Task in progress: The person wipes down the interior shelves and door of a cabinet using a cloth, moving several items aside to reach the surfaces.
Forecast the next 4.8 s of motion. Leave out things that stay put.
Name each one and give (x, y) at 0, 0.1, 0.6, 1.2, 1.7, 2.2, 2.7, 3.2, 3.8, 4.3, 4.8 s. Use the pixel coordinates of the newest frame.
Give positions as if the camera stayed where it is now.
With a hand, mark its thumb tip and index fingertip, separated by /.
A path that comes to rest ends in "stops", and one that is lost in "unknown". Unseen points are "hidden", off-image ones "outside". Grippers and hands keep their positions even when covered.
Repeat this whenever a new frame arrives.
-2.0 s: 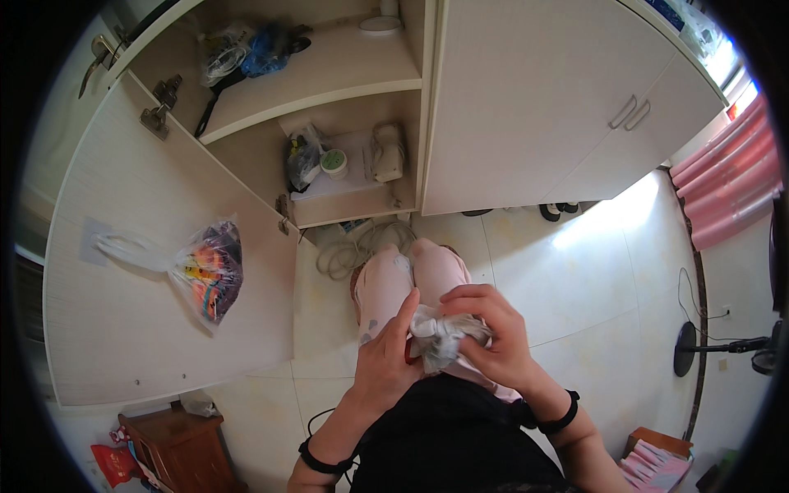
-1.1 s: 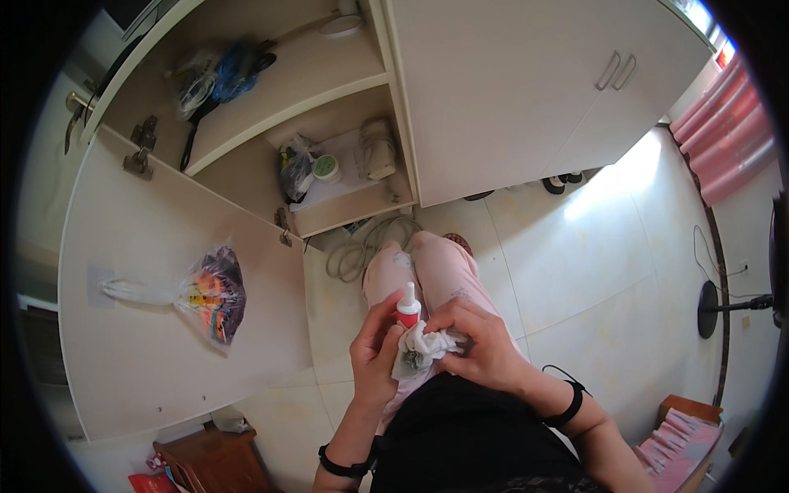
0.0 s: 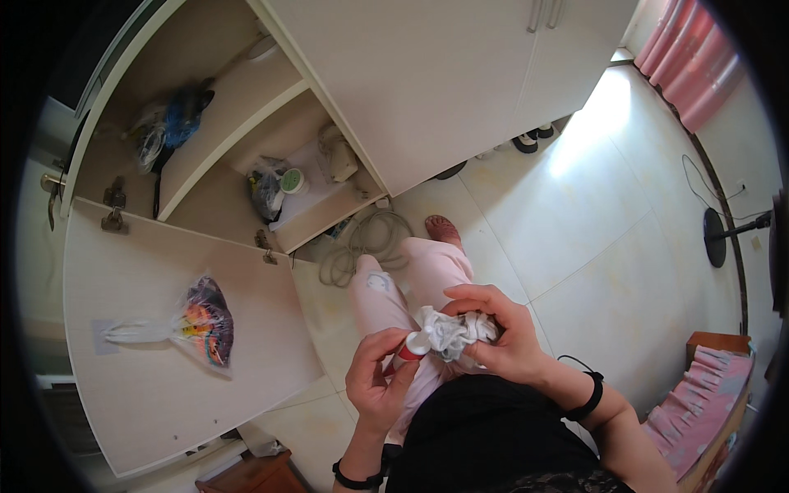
crumpled white cloth: (454, 333) (456, 340) (472, 349) (477, 347) (448, 342) (413, 376) (424, 331) (407, 249) (399, 218) (377, 217) (282, 185)
red and white tube: (406, 354) (422, 357) (434, 359) (435, 367) (417, 329) (393, 315) (363, 298) (377, 211) (376, 185) (362, 184) (362, 184)
left hand: (420, 362)/(399, 338) (434, 361)/(416, 342) (426, 365)/(419, 358) (439, 380)/(426, 353) (406, 339)/(418, 319) (382, 324)/(399, 305) (344, 299)/(357, 278) (373, 220)/(379, 216) (383, 205)/(382, 193) (371, 221)/(361, 208) (285, 195)/(273, 188)
right hand: (464, 344)/(444, 309) (467, 347)/(450, 310) (471, 353)/(456, 325) (466, 345)/(451, 323) (448, 343)/(435, 329) (432, 383)/(409, 386) (418, 319)/(411, 311) (387, 224)/(393, 231) (381, 196)/(384, 200) (361, 196)/(363, 192) (286, 186)/(273, 171)

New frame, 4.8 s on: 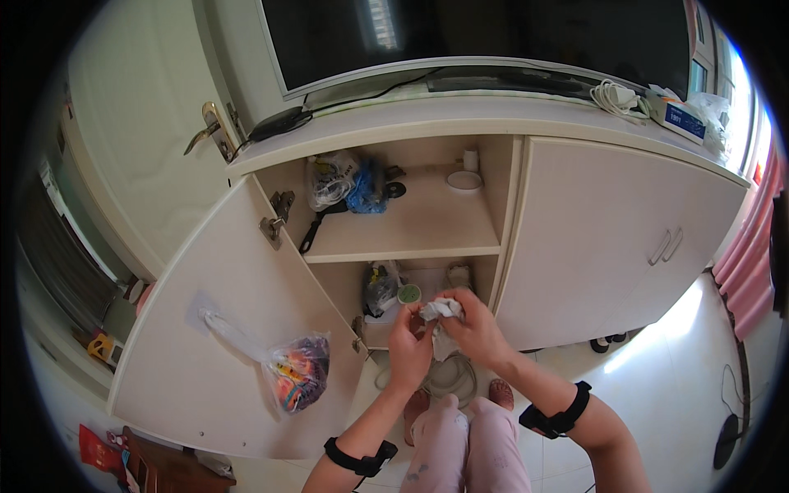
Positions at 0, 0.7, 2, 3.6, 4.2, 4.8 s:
crumpled white cloth: (441, 314) (382, 238) (524, 448) outside (526, 475) (475, 485)
blue and white travel iron in a plastic bag: (330, 179) (329, 188) (483, 450) outside (478, 475) (460, 475)
left hand: (434, 320)/(427, 309) (333, 190)/(306, 197) (446, 440)/(485, 429) outside/(489, 482) outside outside
right hand: (444, 318)/(440, 300) (388, 240)/(382, 223) (519, 461)/(529, 432) outside/(514, 491) (522, 487)/(518, 470) (500, 486)/(482, 480)

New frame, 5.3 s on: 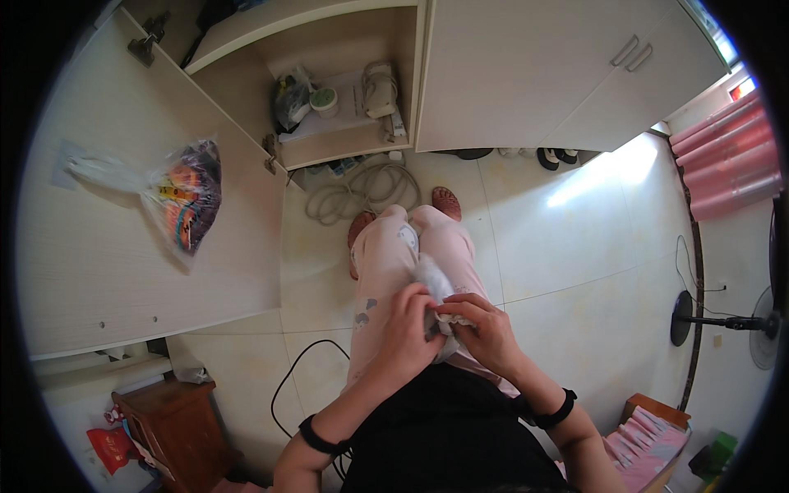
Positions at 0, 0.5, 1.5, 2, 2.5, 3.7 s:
crumpled white cloth: (450, 324) (479, 319) (427, 278) (426, 291) (414, 352) (447, 285)
blue and white travel iron in a plastic bag: (433, 296) (435, 322) (429, 303) (422, 271) (405, 272) (417, 335)
left hand: (438, 329)/(423, 302) (422, 341)/(415, 323) (412, 309)/(408, 267) (401, 275)/(401, 249) (380, 272)/(388, 251) (391, 292)/(417, 279)
right hand: (461, 325)/(443, 308) (485, 313)/(477, 295) (450, 289)/(432, 274) (456, 313)/(436, 293) (444, 366)/(420, 354) (479, 305)/(461, 273)

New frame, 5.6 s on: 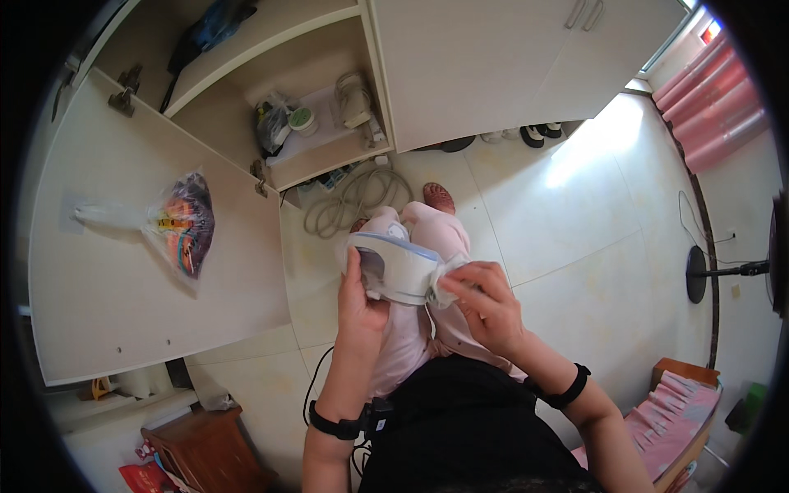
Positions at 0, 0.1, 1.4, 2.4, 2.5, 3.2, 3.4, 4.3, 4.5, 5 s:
crumpled white cloth: (446, 282) (447, 282) (491, 274) (451, 264) (425, 293) (467, 275) (482, 297) (476, 297) (502, 281) (465, 308)
blue and white travel iron in a plastic bag: (397, 269) (399, 267) (443, 282) (436, 287) (439, 270) (429, 279) (423, 280) (426, 313) (414, 308) (404, 283)
left hand: (354, 244)/(366, 237) (352, 246)/(370, 241) (437, 317)/(428, 246) (437, 300)/(428, 254) (437, 300)/(429, 256) (458, 312)/(424, 253) (448, 313)/(415, 252) (450, 339)/(418, 270) (433, 333)/(407, 266) (422, 317)/(391, 252)
right hand: (456, 315)/(435, 297) (465, 298)/(449, 274) (494, 290)/(492, 276) (460, 281)/(450, 266) (448, 311)/(433, 300) (476, 295)/(470, 267) (486, 307)/(476, 293) (487, 300)/(475, 280) (496, 287)/(489, 262) (489, 320)/(477, 308)

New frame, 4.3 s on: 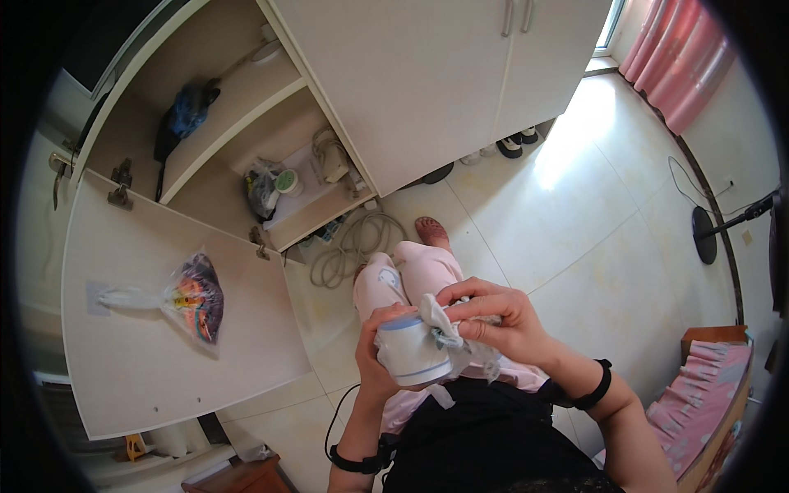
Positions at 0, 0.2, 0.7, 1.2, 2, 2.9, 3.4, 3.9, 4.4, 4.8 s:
crumpled white cloth: (446, 330) (471, 311) (437, 342) (410, 320) (459, 336) (381, 281) (396, 299) (434, 275) (404, 335) (470, 285)
blue and white travel iron in a plastic bag: (413, 349) (404, 345) (394, 325) (405, 307) (424, 309) (418, 315) (411, 291) (414, 307) (427, 302) (459, 321)
left hand: (441, 368)/(398, 313) (427, 365)/(391, 310) (413, 352)/(379, 299) (417, 333)/(395, 295) (405, 325)/(421, 300) (383, 300)/(406, 288) (408, 298)/(397, 283) (424, 328)/(396, 279) (435, 336)/(407, 272) (455, 353)/(444, 280)
right hand: (458, 331)/(442, 316) (467, 317)/(454, 297) (463, 348)/(447, 340) (443, 336)/(423, 323) (450, 350)/(433, 339) (414, 312)/(382, 290) (421, 312)/(395, 295) (453, 273)/(438, 250) (447, 333)/(414, 322) (484, 294)/(466, 278)

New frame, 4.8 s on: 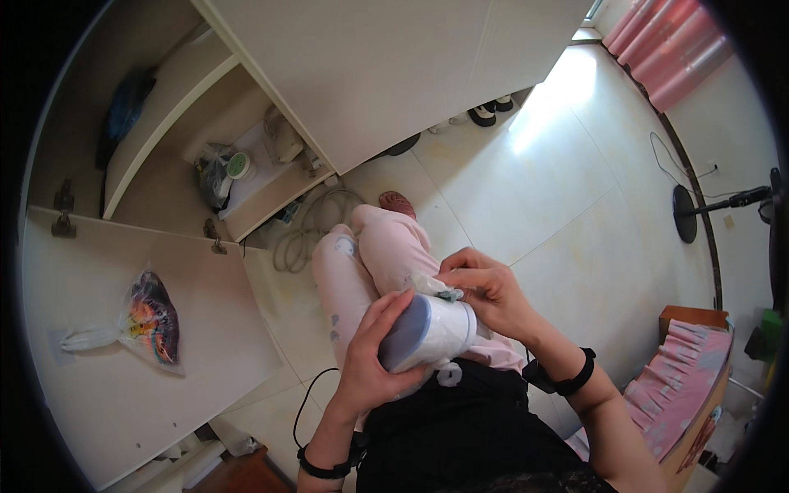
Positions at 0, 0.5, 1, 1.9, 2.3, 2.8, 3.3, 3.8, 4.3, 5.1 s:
crumpled white cloth: (438, 288) (482, 305) (465, 292) (481, 291) (480, 316) (424, 342) (437, 274) (432, 283) (380, 317) (447, 237)
blue and white travel iron in a plastic bag: (427, 333) (442, 333) (450, 313) (437, 306) (420, 312) (419, 274) (413, 285) (412, 287) (423, 270) (401, 285)
left hand: (424, 365)/(407, 288) (430, 358)/(421, 290) (449, 329)/(432, 278) (433, 332)/(433, 285) (416, 338)/(382, 301) (411, 299)/(387, 261) (402, 301)/(387, 271) (411, 315)/(381, 271) (418, 319)/(383, 268) (395, 322)/(365, 277)
right hand: (455, 297)/(433, 281) (487, 310)/(469, 299) (478, 300)/(469, 280) (495, 291)/(486, 281) (476, 313)/(469, 299) (442, 348)/(431, 337) (449, 281)/(436, 264) (450, 281)/(435, 268) (416, 314)/(394, 300) (458, 246)/(450, 232)

